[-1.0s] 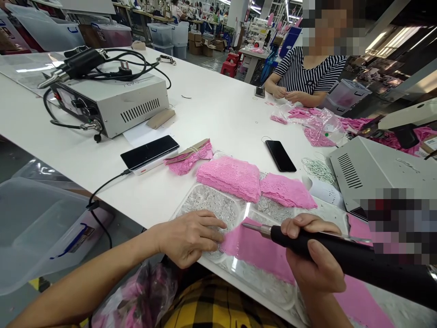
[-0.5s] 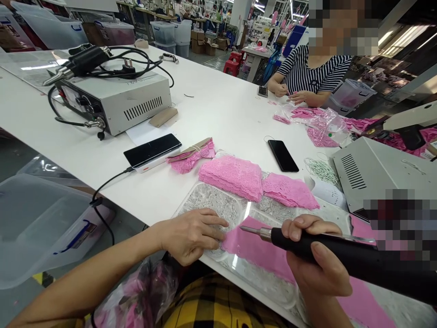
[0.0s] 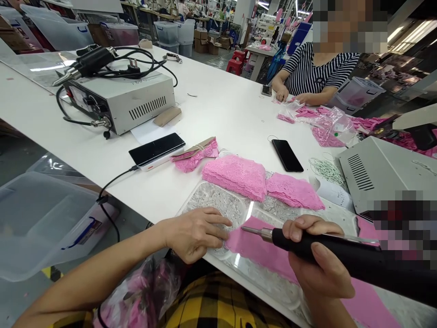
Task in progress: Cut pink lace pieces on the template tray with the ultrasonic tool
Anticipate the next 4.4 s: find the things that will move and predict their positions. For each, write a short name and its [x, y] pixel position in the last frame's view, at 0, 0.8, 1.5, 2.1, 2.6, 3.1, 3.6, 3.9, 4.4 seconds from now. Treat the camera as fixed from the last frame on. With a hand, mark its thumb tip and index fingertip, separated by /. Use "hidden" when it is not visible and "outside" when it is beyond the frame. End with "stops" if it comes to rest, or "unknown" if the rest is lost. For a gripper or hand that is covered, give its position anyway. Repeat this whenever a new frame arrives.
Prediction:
black handheld ultrasonic cutting tool: [358, 261] [342, 271] [340, 269] [339, 271] [419, 269] [405, 263] [420, 263] outside [425, 265]
left hand: [205, 244]/[219, 254] [204, 247]/[211, 257] [203, 249]/[210, 257] [204, 249]/[212, 257] [231, 233]/[249, 236] [246, 233]/[258, 227] [233, 226]/[255, 228] [232, 226]/[256, 227] [228, 225]/[255, 225]
right hand: [316, 245]/[313, 235] [300, 253]/[295, 241] [299, 254]/[295, 245] [298, 257]/[292, 247] [367, 245]/[367, 236] [352, 239]/[352, 231] [367, 241]/[367, 234] [381, 247]/[380, 239] [369, 243]/[368, 237]

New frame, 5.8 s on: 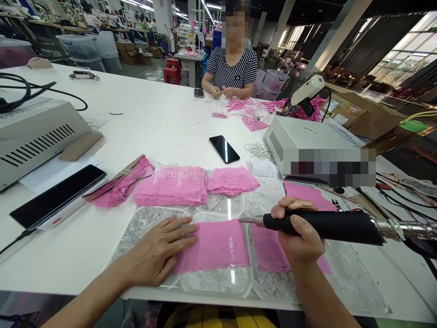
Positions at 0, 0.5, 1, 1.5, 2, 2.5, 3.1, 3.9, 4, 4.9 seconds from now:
black handheld ultrasonic cutting tool: [325, 225] [329, 225] [335, 225] [331, 224] [334, 225] [330, 223] [331, 225] [345, 230] [345, 230] [362, 236]
left hand: [175, 251]/[201, 240] [225, 224]/[229, 221] [235, 221]/[237, 222] [236, 222]/[237, 225] [240, 223]/[241, 224] [239, 223]/[241, 222] [240, 224]/[241, 224] [241, 230]/[239, 223] [242, 232]/[239, 224] [245, 238]/[240, 224]
right hand: [293, 217]/[292, 210] [298, 217]/[296, 210] [302, 219]/[300, 211] [300, 217]/[299, 210] [303, 216]/[301, 209] [297, 215]/[298, 208] [298, 215]/[297, 209] [313, 223]/[308, 216] [313, 224]/[307, 218] [322, 229]/[318, 222]

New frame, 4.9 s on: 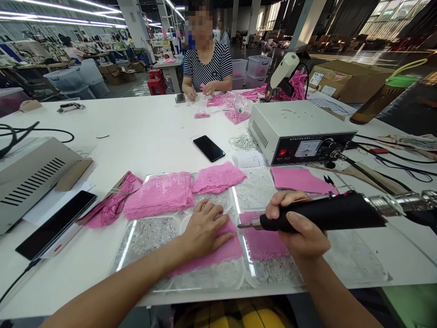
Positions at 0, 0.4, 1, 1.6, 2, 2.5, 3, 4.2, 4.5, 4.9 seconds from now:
black handheld ultrasonic cutting tool: [323, 214] [324, 224] [318, 223] [346, 247] [362, 243] [373, 230] [411, 267] outside outside outside
left hand: [233, 233]/[228, 221] [235, 238]/[228, 220] [235, 238]/[229, 221] [237, 243]/[229, 220] [235, 240]/[231, 221] [248, 232]/[253, 226] [252, 248]/[254, 248] [254, 247]/[256, 255] [254, 248]/[259, 254] [270, 243]/[274, 244]
right hand: [289, 213]/[285, 207] [291, 222]/[286, 215] [285, 223]/[281, 216] [311, 244]/[302, 233] [322, 238]/[314, 226] [330, 221]/[327, 211] [372, 260]/[355, 241] outside outside outside

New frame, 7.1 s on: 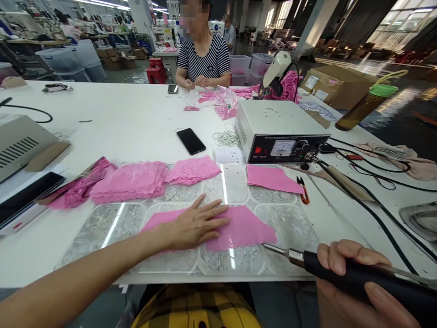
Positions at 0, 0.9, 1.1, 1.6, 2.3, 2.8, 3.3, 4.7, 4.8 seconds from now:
black handheld ultrasonic cutting tool: [379, 284] [288, 269] [284, 267] [285, 267] [280, 265] [294, 250] [271, 220] [409, 276] [410, 279]
right hand: [373, 282]/[361, 263] [273, 272]/[268, 253] [269, 269]/[262, 252] [268, 269]/[261, 251] [262, 266]/[259, 253] [278, 244]/[273, 229] [246, 209]/[247, 201] [366, 254]/[361, 238] [369, 258]/[363, 240]

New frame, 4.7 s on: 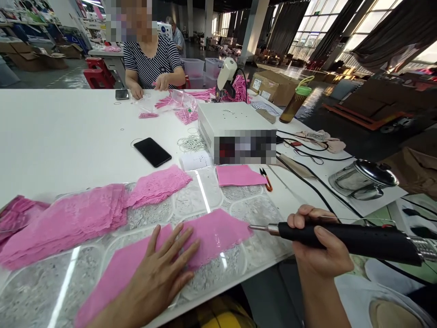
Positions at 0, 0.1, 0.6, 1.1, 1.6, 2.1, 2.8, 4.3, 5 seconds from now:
black handheld ultrasonic cutting tool: [345, 239] [346, 241] [347, 246] [326, 247] [323, 247] [316, 246] [372, 255] [364, 249] [367, 250]
left hand: [191, 267]/[201, 242] [192, 268]/[202, 242] [193, 271]/[204, 243] [182, 271]/[193, 245] [181, 283]/[196, 261] [175, 276]/[186, 256] [237, 251]/[245, 234] [237, 261]/[247, 238] [242, 253]/[251, 235]
right hand: [317, 229]/[312, 217] [320, 232]/[313, 219] [322, 238]/[317, 224] [321, 242]/[317, 230] [322, 242]/[317, 231] [322, 240]/[316, 228] [341, 247]/[334, 231] [334, 245]/[327, 229] [338, 245]/[330, 229]

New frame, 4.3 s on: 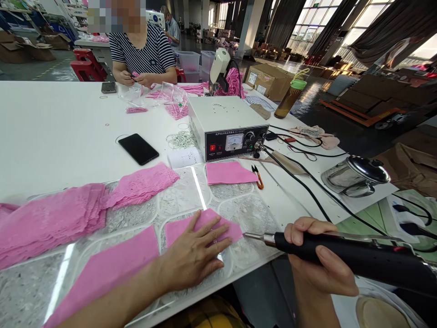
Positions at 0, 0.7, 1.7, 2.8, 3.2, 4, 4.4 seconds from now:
black handheld ultrasonic cutting tool: [350, 254] [353, 255] [353, 256] [349, 253] [349, 253] [334, 244] [346, 246]
left hand: [222, 264]/[233, 240] [228, 256]/[238, 236] stops
right hand: [320, 249]/[313, 232] [324, 249]/[316, 232] [324, 251]/[316, 234] [318, 249]/[311, 236] [319, 248]/[311, 234] [305, 238]/[300, 228] [313, 238]/[308, 225]

